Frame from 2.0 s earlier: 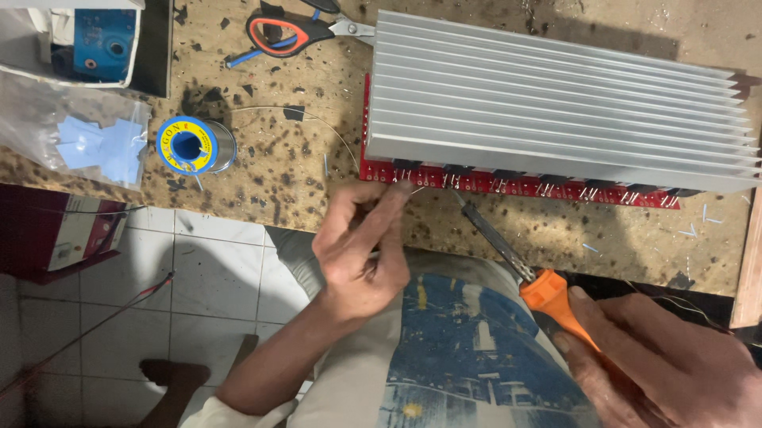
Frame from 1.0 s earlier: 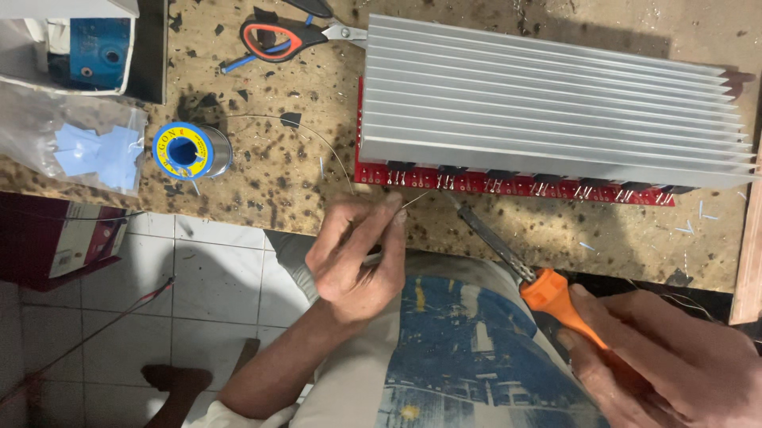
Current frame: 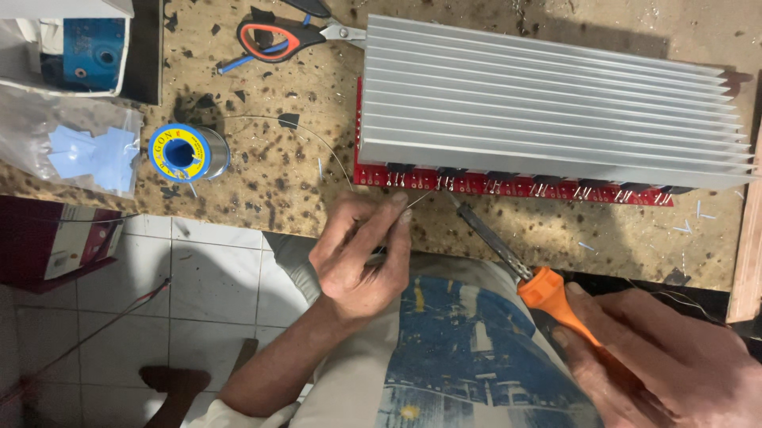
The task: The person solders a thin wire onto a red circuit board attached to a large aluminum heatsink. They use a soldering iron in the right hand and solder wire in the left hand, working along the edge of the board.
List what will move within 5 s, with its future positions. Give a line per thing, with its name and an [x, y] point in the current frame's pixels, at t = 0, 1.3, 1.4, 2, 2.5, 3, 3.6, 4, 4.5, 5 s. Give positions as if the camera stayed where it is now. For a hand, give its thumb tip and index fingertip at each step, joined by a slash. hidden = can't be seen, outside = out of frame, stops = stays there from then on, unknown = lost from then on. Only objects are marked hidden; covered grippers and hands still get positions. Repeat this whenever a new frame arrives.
orange-handled soldering iron: [541, 289] [552, 294] [569, 293] [557, 293] [598, 301] [628, 298] [612, 292] [605, 290] stops
thin solder wire strand: [345, 174] [345, 177] [344, 181] [353, 182] [378, 212] [415, 225] [399, 199] stops
left hand: [399, 206]/[401, 202] [399, 210]/[399, 205] [392, 217]/[394, 207] [411, 215]/[414, 208] [442, 243]/[444, 238] [492, 255]/[489, 245] [466, 214]/[463, 210] [469, 215]/[466, 209] [470, 214]/[467, 211] [471, 209]/[468, 207]
right hand: [556, 332]/[558, 291] [576, 348]/[578, 300] [588, 339]/[598, 296] [578, 344]/[587, 298] [620, 352]/[619, 292] [648, 344]/[654, 297] [644, 348]/[643, 288] [632, 351]/[637, 287] [631, 347]/[629, 294] [625, 338]/[634, 291]

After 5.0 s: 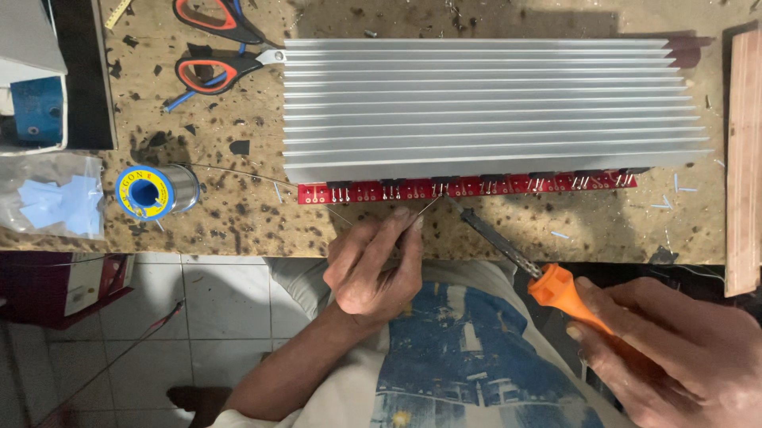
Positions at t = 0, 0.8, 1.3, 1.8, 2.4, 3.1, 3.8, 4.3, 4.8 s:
orange-handled soldering iron: [551, 287] [551, 287] [560, 293] [570, 278] [574, 239] [704, 266] hidden hidden [722, 273]
thin solder wire strand: [337, 215] [335, 217] [335, 221] [353, 254] [338, 250] [419, 242] [437, 233] [440, 231] [345, 258]
blue and yellow solder spool: [156, 191] [156, 191] [156, 191] [156, 191] [156, 191] [190, 200] [146, 202] [146, 216] [126, 186]
left hand: [414, 217]/[404, 217] [417, 221]/[409, 219] [413, 222]/[406, 223] [439, 298]/[427, 281] [425, 271]/[424, 273] [236, 188]/[184, 165] [165, 192]/[110, 160] [158, 227]/[148, 175] [466, 340]/[465, 277]
right hand: [577, 334]/[578, 286] [579, 339]/[579, 289] [587, 342]/[585, 291] [567, 313]/[562, 280] [507, 270]/[513, 259] [607, 271]/[626, 288] [695, 304]/[731, 320] [673, 355]/[683, 305] [625, 311]/[644, 288]

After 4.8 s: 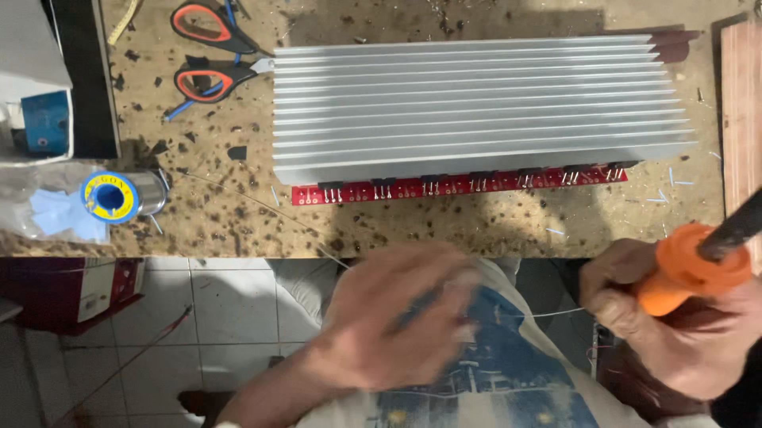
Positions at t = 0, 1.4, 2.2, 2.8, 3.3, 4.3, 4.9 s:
orange-handled soldering iron: [697, 262] [574, 251] [560, 260] [559, 264] [558, 263] [553, 270] [553, 270]
thin solder wire strand: [333, 257] [292, 253] [290, 248] [291, 248] [294, 247] [292, 244] [293, 240]
left hand: [447, 333]/[442, 272] [392, 276]/[392, 264] [396, 272]/[395, 259] [394, 270]/[394, 260] [398, 271]/[397, 262] [395, 265]/[397, 258] [402, 267]/[402, 256]
right hand: [604, 302]/[623, 279] [607, 295]/[601, 242] [593, 309]/[588, 248] [596, 316]/[592, 255] [590, 305]/[586, 254] [587, 320]/[579, 264] [584, 319]/[580, 264]

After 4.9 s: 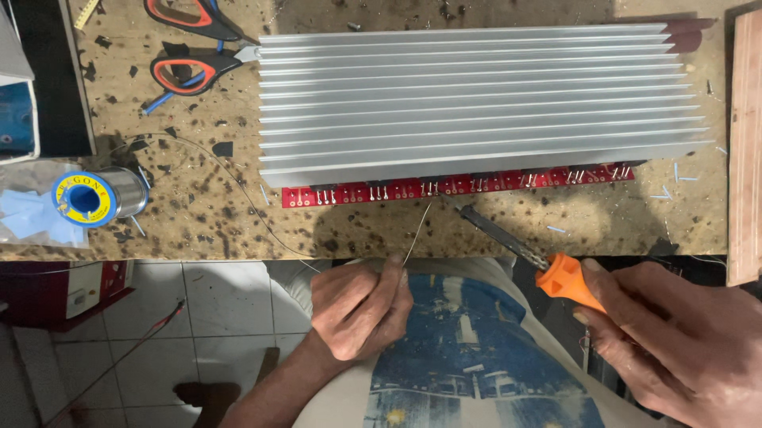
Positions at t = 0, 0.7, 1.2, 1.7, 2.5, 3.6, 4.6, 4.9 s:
orange-handled soldering iron: [561, 277] [560, 276] [560, 276] [573, 278] [560, 276] [559, 279] [584, 283] [553, 287]
thin solder wire strand: [287, 247] [288, 242] [285, 243] [286, 244] [287, 242] [285, 240] [273, 243] [271, 242]
left hand: [403, 273]/[404, 263] [407, 269]/[409, 261] [395, 270]/[397, 263] [402, 271]/[402, 263] [407, 264]/[406, 259] [406, 265]/[407, 260] [381, 270]/[386, 260] [385, 264]/[388, 267]
right hand: [593, 328]/[591, 272] [593, 324]/[588, 270] [593, 327]/[589, 271] [609, 337]/[598, 288] [591, 325]/[586, 267] [584, 332]/[591, 307] [607, 328]/[614, 275] [587, 342]/[583, 285]

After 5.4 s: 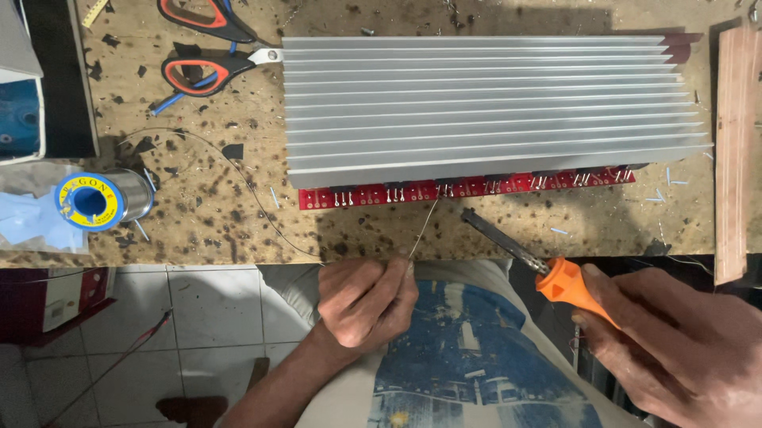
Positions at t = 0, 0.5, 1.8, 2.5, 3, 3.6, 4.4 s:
orange-handled soldering iron: [560, 281] [562, 281] [548, 288] [557, 285] [554, 289] [542, 295] [545, 292]
thin solder wire strand: [287, 240] [283, 236] [276, 236] [280, 233] [283, 228] [285, 223] [287, 223]
left hand: [406, 263]/[408, 263] [404, 264]/[404, 264] [393, 247]/[399, 248] [399, 249]/[403, 250] [405, 246]/[407, 246] [406, 239]/[411, 239] [409, 241]/[414, 239]
right hand: [598, 344]/[587, 317] [595, 343]/[594, 275] [597, 362]/[576, 329] [604, 370]/[578, 319] [598, 377]/[573, 332] [568, 350]/[565, 293] [573, 339]/[566, 293]

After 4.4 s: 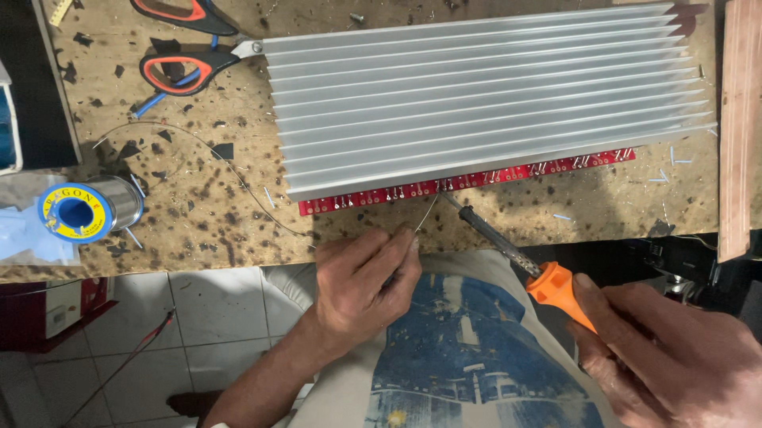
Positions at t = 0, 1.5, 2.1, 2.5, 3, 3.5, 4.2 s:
left hand: [409, 238]/[414, 236] [412, 225]/[417, 221] [402, 239]/[404, 236] [399, 234]/[398, 234] [402, 229]/[399, 228] stops
right hand: [582, 332]/[573, 285] [583, 330]/[585, 297] [577, 329]/[589, 297] [592, 331]/[596, 285] [579, 331]/[579, 278] [573, 326]/[577, 281] [571, 334]/[577, 286]

